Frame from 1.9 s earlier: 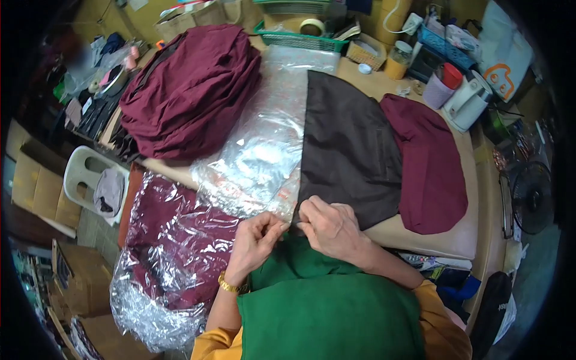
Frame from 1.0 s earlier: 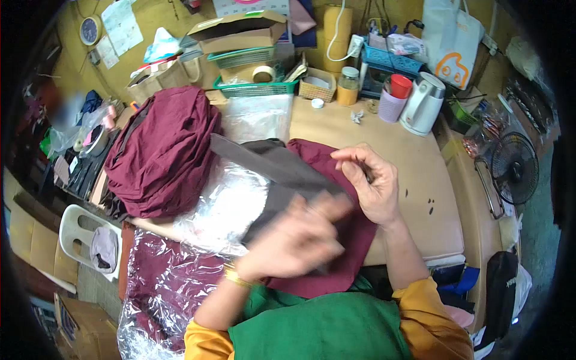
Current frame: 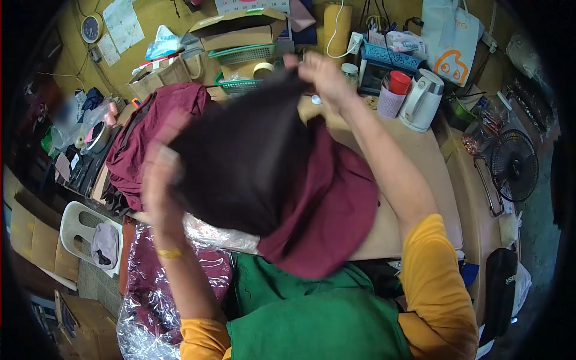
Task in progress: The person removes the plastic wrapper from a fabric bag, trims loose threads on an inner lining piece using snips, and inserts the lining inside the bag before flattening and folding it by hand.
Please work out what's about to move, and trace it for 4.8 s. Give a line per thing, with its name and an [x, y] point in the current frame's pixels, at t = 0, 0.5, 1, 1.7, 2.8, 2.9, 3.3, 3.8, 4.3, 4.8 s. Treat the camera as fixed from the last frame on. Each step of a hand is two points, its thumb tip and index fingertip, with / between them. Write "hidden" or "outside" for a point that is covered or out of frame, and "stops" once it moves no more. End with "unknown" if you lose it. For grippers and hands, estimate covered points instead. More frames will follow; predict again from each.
maroon fabric shoulder bag with dark lining: [284, 184] [277, 142] [304, 174] [315, 203] [318, 167] [324, 145] [303, 128] [298, 180] [287, 170] [289, 185]
left hand: [169, 158]/[179, 135] [344, 229]/[341, 221] [300, 207]/[296, 191] [277, 201]/[284, 194] [354, 263]/[352, 260] [347, 250]/[344, 248] [276, 178]/[256, 160] [282, 214]/[258, 211] [263, 209]/[251, 210] [285, 219]/[283, 208]
right hand: [298, 71]/[297, 71] [352, 212]/[344, 197] [359, 235]/[364, 224] [320, 237]/[313, 200] [307, 166]/[315, 135] [313, 144]/[323, 115] [326, 137]/[335, 115] [322, 165]/[327, 144] [323, 196]/[319, 172] [301, 226]/[302, 212]

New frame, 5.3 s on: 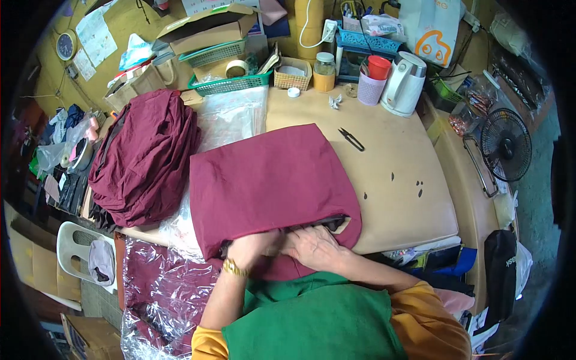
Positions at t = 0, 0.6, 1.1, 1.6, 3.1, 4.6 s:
left hand: [277, 223]/[275, 214] [278, 236]/[274, 222] [266, 196]/[257, 177] [272, 221]/[269, 210] [289, 230]/[283, 218] [287, 201]/[288, 190]
right hand: [285, 251]/[291, 238] [285, 257]/[290, 245] [286, 262]/[284, 241] [292, 231]/[297, 224] [297, 240]/[299, 214] [296, 252]/[297, 231]

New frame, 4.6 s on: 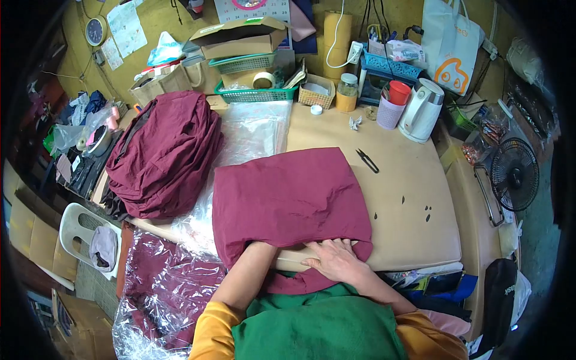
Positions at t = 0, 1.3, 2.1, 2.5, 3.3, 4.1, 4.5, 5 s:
maroon fabric shoulder bag with dark lining: [290, 202] [269, 186] [274, 180] [277, 179] [278, 188] [294, 186] [295, 188] [290, 193]
left hand: [302, 213]/[303, 203] [248, 221]/[243, 213] [272, 252]/[268, 248] [287, 242]/[286, 237] [281, 263]/[279, 244] [278, 251]/[268, 245] [281, 263]/[265, 264] [263, 262]/[252, 265]
right hand: [304, 262]/[307, 243] [330, 202]/[330, 202] [324, 230]/[324, 227] [331, 214]/[331, 213] [321, 234]/[323, 224] [284, 249]/[285, 249] [283, 256]/[287, 256] [348, 184]/[351, 186]

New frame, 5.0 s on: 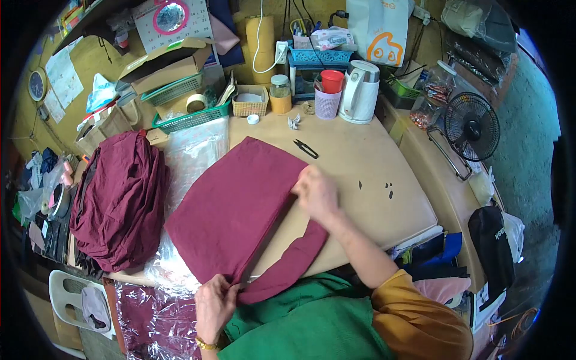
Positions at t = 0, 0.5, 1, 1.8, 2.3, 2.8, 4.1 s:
maroon fabric shoulder bag with dark lining: [241, 211] [231, 204] [234, 218] [228, 231] [229, 228] [234, 219] [238, 216]
left hand: [236, 286]/[226, 291] [287, 256]/[281, 247] [276, 217]/[271, 217] [290, 189]/[284, 185] [282, 181]/[275, 178] [270, 239]/[263, 240] [245, 227]/[241, 226]
right hand: [297, 187]/[301, 188] [313, 176]/[316, 179] [287, 210]/[290, 203] [287, 217]/[291, 211] [272, 235]/[274, 233] [278, 226]/[274, 222] [308, 191]/[311, 190]

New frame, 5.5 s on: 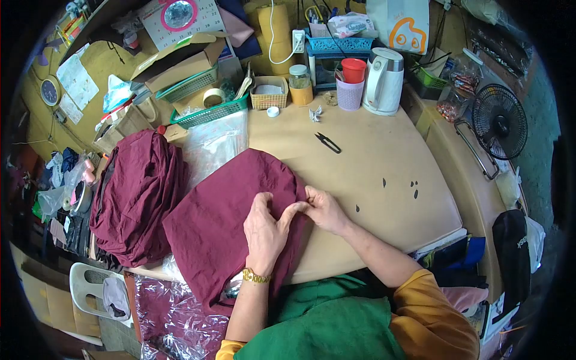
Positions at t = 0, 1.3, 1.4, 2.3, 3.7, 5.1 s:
maroon fabric shoulder bag with dark lining: [236, 220] [232, 222] [232, 222] [245, 213] [257, 209] [263, 205]
left hand: [286, 198]/[274, 204] [287, 202]/[261, 197] [297, 228]/[269, 217] [300, 231]/[293, 232] [284, 244]/[285, 251] [293, 251]/[272, 245]
right hand: [292, 203]/[297, 206] [287, 213]/[299, 226] [286, 209]/[294, 221] [296, 200]/[292, 190] [300, 237]/[313, 246] [309, 215]/[305, 206]

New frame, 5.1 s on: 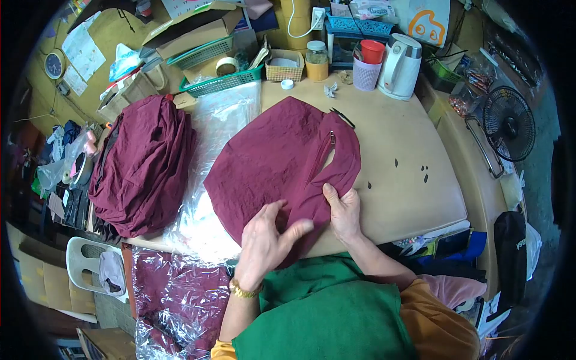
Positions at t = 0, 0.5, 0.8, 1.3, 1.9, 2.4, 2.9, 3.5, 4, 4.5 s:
maroon fabric shoulder bag with dark lining: [279, 171] [276, 168] [267, 172] [270, 158] [276, 160] [276, 160] [286, 207] [298, 208] [221, 34] [274, 169]
left hand: [308, 220]/[286, 213] [285, 199]/[281, 204] [287, 222]/[282, 223] [237, 230]/[249, 218] [241, 219]/[247, 212] [260, 224]/[259, 210] [187, 253]/[196, 253] [217, 184]/[217, 191] [91, 132]/[91, 123] [228, 227]/[202, 206]
right hand: [325, 185]/[321, 176] [320, 262]/[321, 258] [308, 208]/[312, 202] [327, 187]/[331, 186] [278, 218]/[289, 211] [252, 205]/[262, 201] [344, 188]/[338, 173] [332, 139]/[335, 145] [412, 4]/[395, 2] [368, 181]/[374, 168]

